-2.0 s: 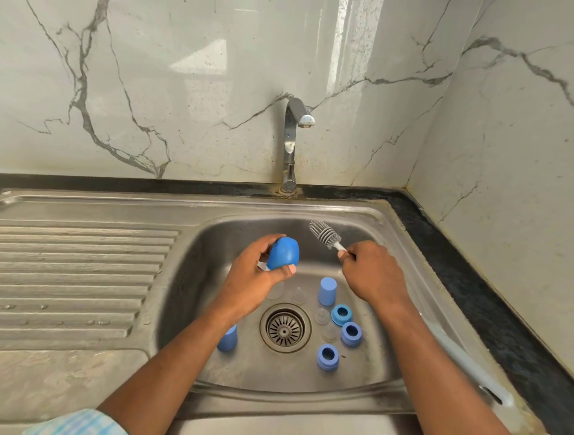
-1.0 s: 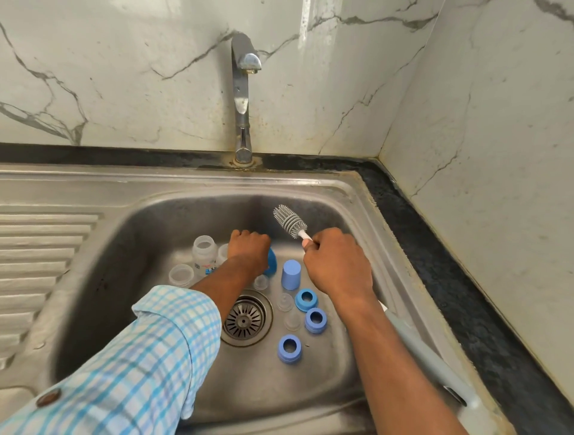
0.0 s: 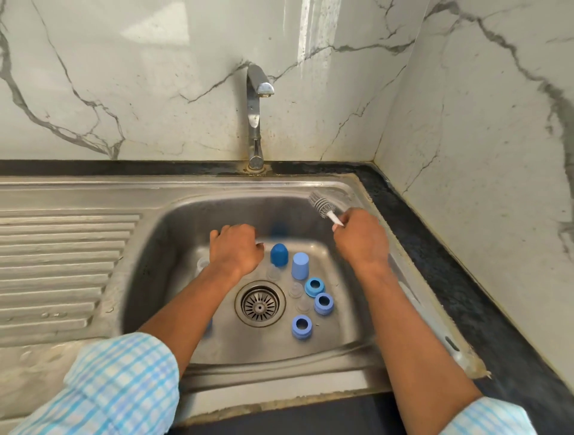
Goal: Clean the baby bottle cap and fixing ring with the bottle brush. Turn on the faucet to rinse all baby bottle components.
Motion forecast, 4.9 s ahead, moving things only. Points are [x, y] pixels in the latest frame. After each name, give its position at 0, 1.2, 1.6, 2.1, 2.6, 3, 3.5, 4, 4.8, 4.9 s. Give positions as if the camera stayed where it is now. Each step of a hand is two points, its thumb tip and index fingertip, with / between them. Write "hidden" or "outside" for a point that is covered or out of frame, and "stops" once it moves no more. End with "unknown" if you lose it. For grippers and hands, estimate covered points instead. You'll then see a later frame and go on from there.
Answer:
gray and white bottle brush: [395, 280] [445, 263] stops
plain translucent baby bottle: [243, 249] [243, 249] [243, 249] [243, 249] [241, 251] [244, 244] [244, 222] [251, 227] [257, 214] [249, 224]
left hand: [261, 240]/[256, 233] [240, 239]/[236, 234] [235, 233]/[233, 235] [233, 233]/[230, 243] [222, 233]/[222, 240] [224, 233]/[224, 238] [236, 237]/[235, 238] [227, 239]/[228, 236] stops
right hand: [339, 224]/[339, 221] [281, 168]/[286, 174] [251, 147]/[259, 152] [252, 153]/[257, 156] [252, 265]/[256, 251] [243, 255]/[254, 246] [247, 234]/[252, 221] [252, 228]/[258, 220] [258, 218]/[265, 213] [253, 222]/[262, 218]

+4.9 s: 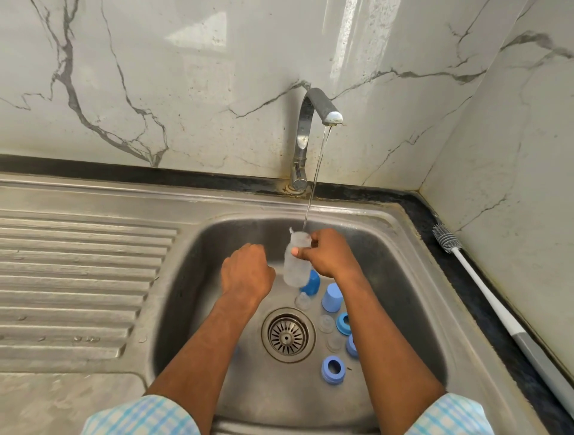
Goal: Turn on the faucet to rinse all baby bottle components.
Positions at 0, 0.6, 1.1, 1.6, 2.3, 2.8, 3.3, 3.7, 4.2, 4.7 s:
plain translucent baby bottle: [298, 260] [301, 279] [288, 274] [305, 243] [309, 227] [309, 226] [301, 233] [295, 237] [308, 227] [303, 222]
left hand: [261, 264]/[263, 261] [292, 291]/[274, 255] [292, 280]/[284, 248] [317, 257]/[298, 198] [311, 240]/[295, 215] [300, 226]/[309, 247] [298, 244]/[288, 239] [297, 248]/[290, 240] [306, 236]/[304, 238] [295, 222]/[306, 241]
right hand: [293, 249]/[301, 245] [311, 260]/[314, 269] [323, 250]/[324, 266] [310, 229]/[306, 244] [307, 216]/[309, 228] [292, 214]/[291, 221] [296, 214]/[297, 219] [305, 216]/[305, 219] [301, 205]/[305, 210] [285, 213]/[289, 215]

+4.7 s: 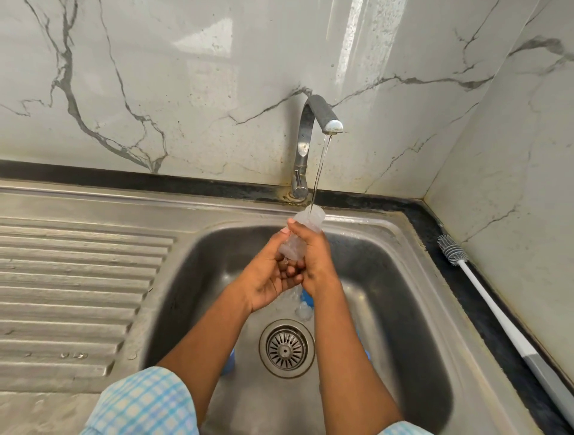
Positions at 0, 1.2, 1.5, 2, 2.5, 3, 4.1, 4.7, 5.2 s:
plain translucent baby bottle: [302, 233] [291, 246] [292, 265] [277, 279] [310, 213] [304, 264] [258, 280] [37, 240] [20, 251]
left hand: [294, 232]/[306, 252] [296, 274]/[283, 257] [289, 285]/[278, 260] [283, 287]/[278, 242] [257, 258]/[260, 239] [247, 279]/[251, 268] [251, 289]/[251, 257] [10, 243]/[26, 217] outside/[9, 232]
right hand: [284, 223]/[289, 224] [274, 249]/[284, 244] [281, 268]/[292, 292] [272, 303]/[281, 266] [292, 222]/[331, 188] [284, 274]/[307, 258] [243, 288]/[261, 266] [26, 258]/[64, 216] [1, 273]/[50, 223]

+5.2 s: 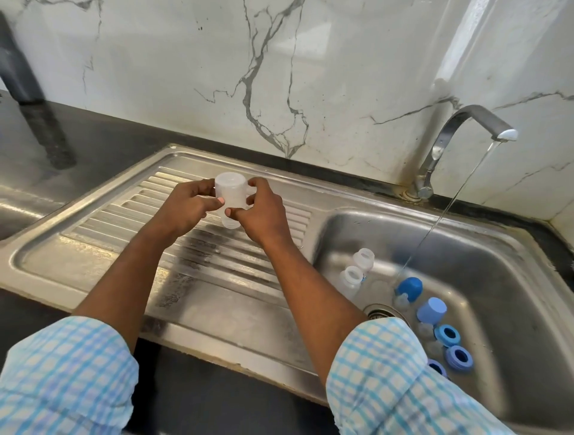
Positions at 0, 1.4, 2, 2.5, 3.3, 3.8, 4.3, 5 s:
plain translucent baby bottle: [349, 282] [351, 283] [417, 265] [419, 261] [434, 274] [423, 268] [424, 265] [420, 248]
left hand: [220, 200]/[228, 184] [342, 282]/[339, 274] [403, 271]/[410, 267] [398, 268]/[405, 252] [376, 267]/[381, 259] [374, 268]/[377, 262] [413, 295]/[403, 259] [432, 266]/[416, 218]
right hand: [224, 210]/[249, 183] [353, 296]/[358, 283] [406, 268]/[416, 266] [404, 264]/[416, 255] [421, 278]/[435, 272] [417, 278]/[425, 271] [429, 256]/[450, 250] [429, 236]/[424, 246]

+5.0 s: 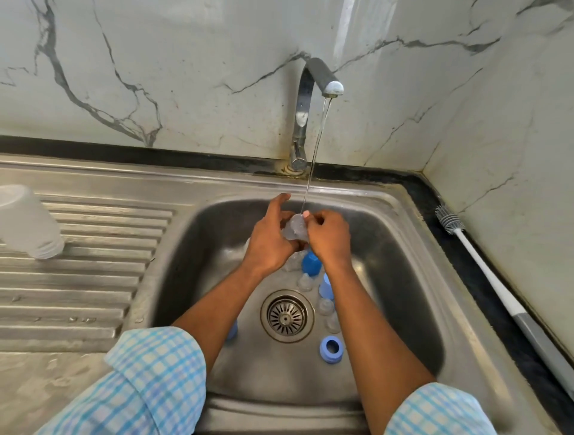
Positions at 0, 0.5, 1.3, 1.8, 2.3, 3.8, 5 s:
plain translucent baby bottle: [296, 228] [303, 224] [311, 209] [305, 217] [299, 220] [290, 261] [303, 277]
left hand: [310, 243]/[289, 195] [312, 242]/[296, 197] [305, 221]/[305, 231] [303, 239]/[285, 223] [297, 218]/[302, 236] [261, 246]/[248, 217] [255, 259]/[257, 247]
right hand: [306, 212]/[304, 224] [290, 216]/[308, 214] [287, 201]/[299, 204] [288, 202]/[305, 209] [308, 194]/[302, 200] [277, 268]/[297, 234] [291, 247]/[317, 235]

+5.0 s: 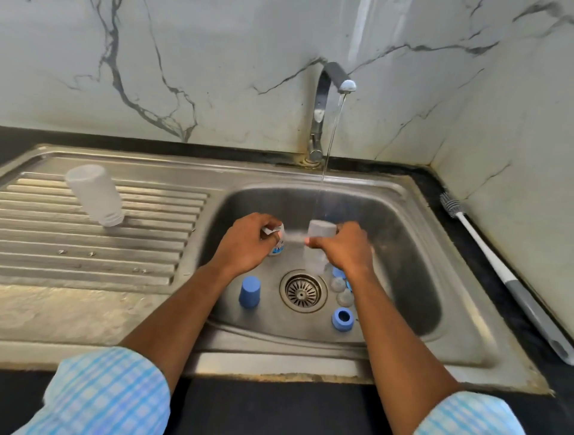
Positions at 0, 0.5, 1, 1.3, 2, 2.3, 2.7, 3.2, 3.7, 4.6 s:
plain translucent baby bottle: [319, 245] [328, 215] [324, 239] [324, 228] [156, 190] [143, 197] [134, 197] stops
baby bottle with blue print: [277, 240] [277, 240] [277, 240] [277, 240] [277, 240] [277, 240] [277, 240] [277, 240] [282, 239] [291, 236]
left hand: [278, 232]/[279, 223] [280, 234]/[281, 225] [281, 235]/[281, 226] [281, 236]/[282, 227] [138, 202]/[136, 191] [122, 204]/[127, 201] [113, 203]/[120, 208] [112, 209]/[108, 202] [212, 222]/[206, 235] [282, 240]/[286, 234]
right hand: [309, 222]/[332, 214] [312, 215]/[336, 207] [305, 236]/[328, 231] [307, 233]/[326, 224] [151, 207]/[168, 175] [137, 213]/[155, 182] [125, 213]/[149, 180] [124, 221]/[154, 178] [246, 237]/[250, 222] [284, 241]/[296, 240]

